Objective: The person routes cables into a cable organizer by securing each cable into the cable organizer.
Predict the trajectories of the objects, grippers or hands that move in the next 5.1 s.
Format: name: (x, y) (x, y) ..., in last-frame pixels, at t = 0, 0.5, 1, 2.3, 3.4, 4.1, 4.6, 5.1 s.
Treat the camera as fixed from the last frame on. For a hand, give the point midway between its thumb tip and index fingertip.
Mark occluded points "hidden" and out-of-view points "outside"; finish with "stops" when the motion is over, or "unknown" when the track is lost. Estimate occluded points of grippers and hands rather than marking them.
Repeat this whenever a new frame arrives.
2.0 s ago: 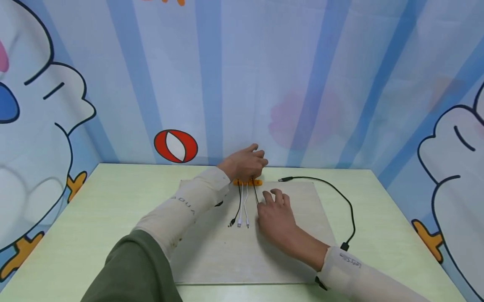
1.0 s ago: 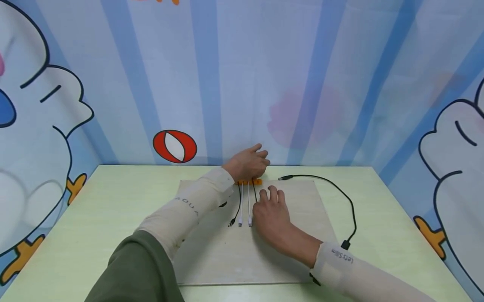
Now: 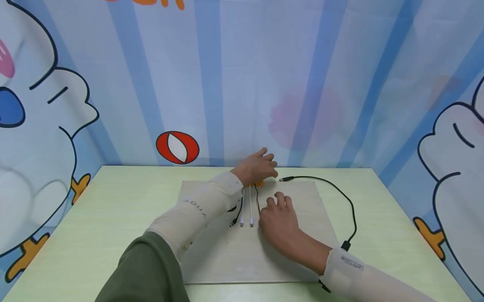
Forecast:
thick black USB cable: (339, 190) (339, 190) (339, 190) (339, 190) (335, 186) (338, 200) (335, 199) (335, 190)
thin black cable: (257, 195) (247, 195) stops
left hand: (266, 175) (282, 180) (294, 185) (317, 197) (341, 213) (324, 193) (324, 189) (326, 183)
right hand: (265, 215) (276, 217) (295, 218) (338, 232) (339, 241) stops

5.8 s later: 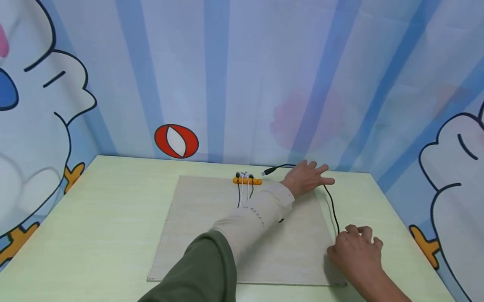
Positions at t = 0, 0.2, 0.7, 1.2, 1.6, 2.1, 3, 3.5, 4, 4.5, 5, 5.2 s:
thick black USB cable: (324, 186) (320, 185) (311, 183) (302, 181) (290, 180) (279, 180) (261, 181) stops
left hand: (314, 177) (310, 176) (302, 174) (293, 172) (284, 172) (275, 172) (255, 171) (254, 171) (256, 171) (262, 171) (262, 167) (257, 170)
right hand: (330, 245) (327, 243) (320, 241) (313, 237) (305, 234) (293, 230) (275, 229) (271, 230) (268, 231) (269, 231) (271, 230) (272, 229)

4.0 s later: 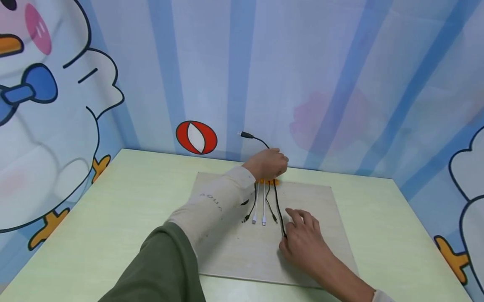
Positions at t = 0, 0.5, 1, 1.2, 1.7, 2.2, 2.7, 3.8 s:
right hand: (284, 231) (285, 231) (288, 230) (289, 230) (283, 229) (276, 228) (273, 226) (271, 228)

